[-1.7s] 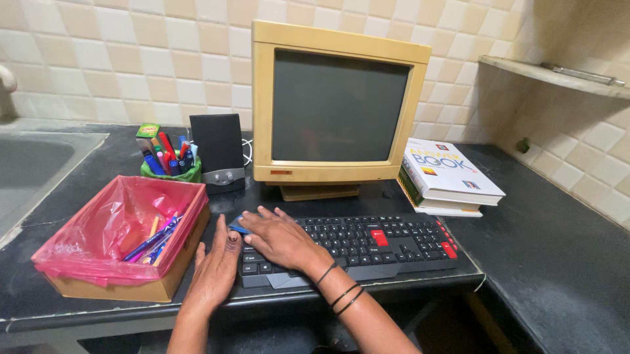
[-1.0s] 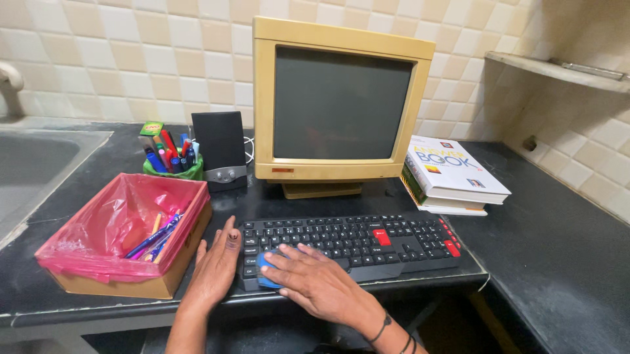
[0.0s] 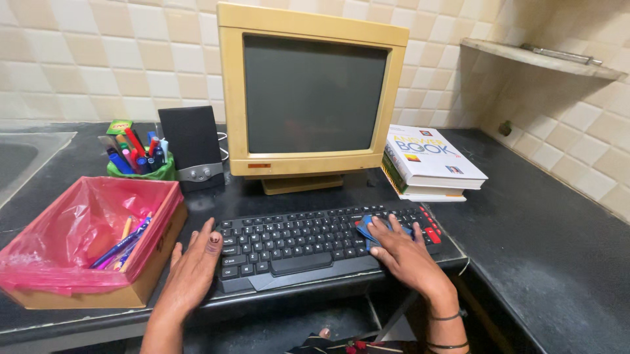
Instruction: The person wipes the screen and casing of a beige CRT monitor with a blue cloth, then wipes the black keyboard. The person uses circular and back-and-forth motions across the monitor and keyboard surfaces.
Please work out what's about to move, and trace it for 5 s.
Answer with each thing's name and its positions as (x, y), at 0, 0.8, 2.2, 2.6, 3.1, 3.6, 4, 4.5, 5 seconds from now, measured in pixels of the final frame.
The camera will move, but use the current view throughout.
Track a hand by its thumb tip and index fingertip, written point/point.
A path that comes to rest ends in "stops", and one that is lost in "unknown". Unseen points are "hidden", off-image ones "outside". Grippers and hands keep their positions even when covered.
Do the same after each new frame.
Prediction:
blue checked cloth: (374, 230) (336, 282) (334, 227) (272, 234) (227, 230) (252, 261) (306, 238) (377, 216) (382, 215)
left hand: (215, 237)/(208, 222) (328, 251)/(327, 240) (208, 218)/(212, 209) (197, 219)/(198, 205) (187, 221)/(184, 206) (223, 229)/(209, 211) (250, 238)/(223, 217) (255, 242)/(224, 218) (255, 244)/(224, 218)
right hand: (374, 251)/(372, 225) (362, 247)/(317, 256) (328, 241)/(329, 217) (253, 263)/(270, 221) (213, 259)/(214, 224) (256, 294)/(242, 255) (295, 271)/(299, 231) (359, 233)/(374, 206) (359, 229)/(364, 207)

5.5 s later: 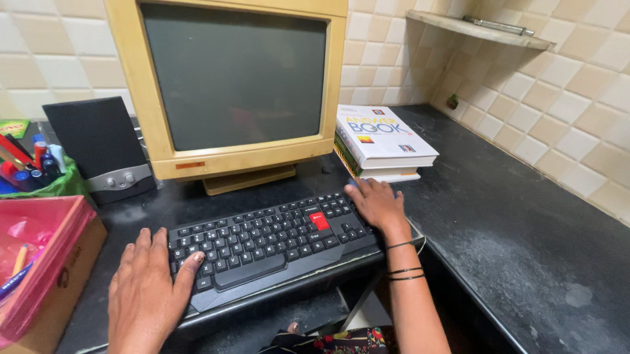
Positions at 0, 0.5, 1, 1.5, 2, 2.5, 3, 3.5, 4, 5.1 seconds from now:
blue checked cloth: (360, 186) (381, 198) (393, 217) (356, 216) (416, 187) (378, 205) (330, 220) (384, 212) (357, 225) (392, 186)
left hand: (198, 255)/(157, 231) (193, 254)/(144, 225) (194, 256)/(152, 233) (193, 255)/(151, 229) (195, 255)/(153, 229) (195, 256)/(153, 232) stops
right hand: (348, 188)/(357, 178) (364, 206)/(384, 195) (358, 229)/(392, 212) (329, 238)/(347, 210) (416, 196)/(423, 177) (372, 218)/(372, 200) (322, 241)/(322, 215) (373, 221)/(388, 200) (347, 240)/(356, 219) (396, 192)/(397, 185)

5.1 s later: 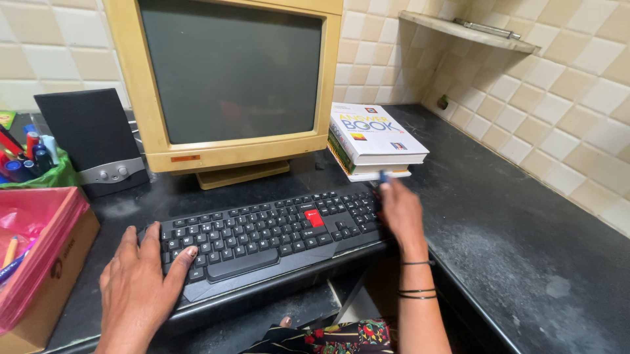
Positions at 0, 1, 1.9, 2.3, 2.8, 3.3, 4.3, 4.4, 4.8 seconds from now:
blue checked cloth: (384, 181) (331, 190) (263, 204) (214, 214) (173, 224) (157, 237) (174, 273) (174, 273) (218, 271)
left hand: (191, 249)/(151, 226) (184, 241)/(154, 222) (138, 232)/(123, 215) (109, 234)/(93, 216) (99, 238)/(84, 220) (98, 237)/(76, 219) (114, 234)/(127, 216) (116, 234)/(127, 217) (123, 233)/(131, 218)
right hand: (387, 186)/(388, 180) (323, 199)/(329, 184) (252, 211)/(247, 198) (202, 223)/(198, 207) (158, 239)/(151, 219) (148, 276)/(124, 251) (179, 315)/(151, 313) (183, 315)/(157, 313) (239, 299)/(211, 301)

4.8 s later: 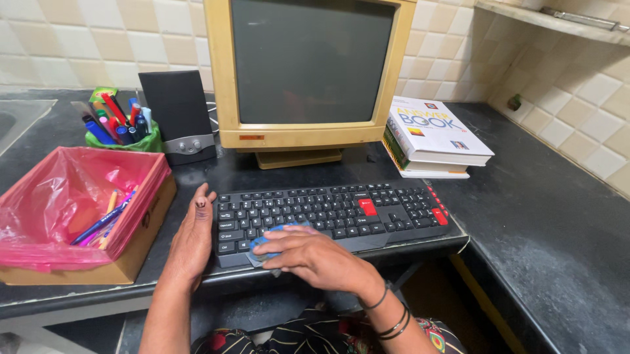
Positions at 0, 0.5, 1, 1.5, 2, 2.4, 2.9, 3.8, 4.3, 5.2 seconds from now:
blue checked cloth: (274, 243) (324, 235) (263, 230) (240, 217) (272, 213) (273, 206) (255, 200) (317, 197) (366, 186) (356, 203)
left hand: (200, 195)/(203, 185) (204, 196)/(204, 185) (203, 195)/(205, 186) (200, 197)/(204, 185) (205, 198)/(205, 186) (204, 198)/(206, 186) (207, 198)/(207, 187) (256, 234)/(224, 196) stops
right hand: (290, 271)/(266, 269) (336, 254)/(327, 251) (262, 256)/(248, 245) (233, 248)/(217, 236) (278, 238)/(260, 224) (247, 226)/(242, 203) (245, 219)/(237, 199) (318, 207)/(313, 189) (369, 193)/(366, 177) (341, 227)/(348, 197)

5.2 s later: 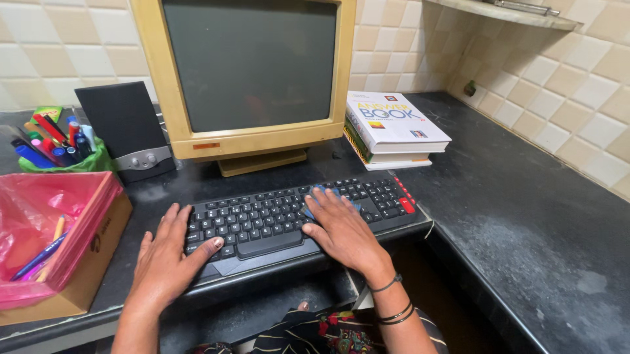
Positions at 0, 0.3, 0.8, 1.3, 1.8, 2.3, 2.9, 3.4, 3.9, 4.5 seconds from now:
blue checked cloth: (319, 202) (299, 218) (351, 215) (366, 202) (371, 200) (358, 198) (355, 182) (360, 180) (393, 179) (401, 191)
right hand: (305, 228)/(311, 197) (296, 245)/(286, 223) (356, 234)/(347, 218) (367, 213)/(363, 202) (370, 206)/(367, 199) (365, 213)/(356, 204) (356, 191)/(350, 178) (370, 184)/(353, 173) (403, 189)/(393, 174) (407, 202)/(398, 190)

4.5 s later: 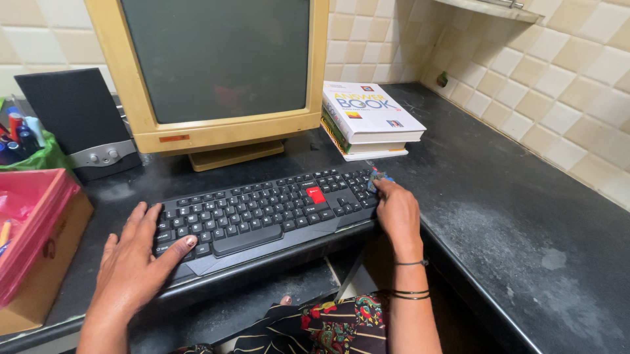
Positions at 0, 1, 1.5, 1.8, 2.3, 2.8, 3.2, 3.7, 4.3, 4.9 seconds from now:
blue checked cloth: (379, 182) (358, 211) (317, 221) (291, 227) (230, 248) (179, 261) (164, 270) (251, 245) (333, 216) (378, 195)
left hand: (188, 241)/(153, 208) (167, 228)/(152, 209) (140, 220)/(149, 208) (134, 220)/(148, 208) (115, 220)/(147, 207) (110, 220)/(146, 207) (119, 222)/(145, 209) (127, 219)/(148, 209) (132, 219)/(147, 207) (150, 220)/(149, 208)
right hand: (385, 192)/(376, 181) (365, 224)/(360, 215) (328, 235)/(318, 225) (305, 241)/(294, 235) (247, 262)/(228, 259) (201, 278)/(175, 277) (191, 285)/(163, 288) (273, 258)/(252, 256) (353, 226)/(338, 221) (392, 204)/(383, 195)

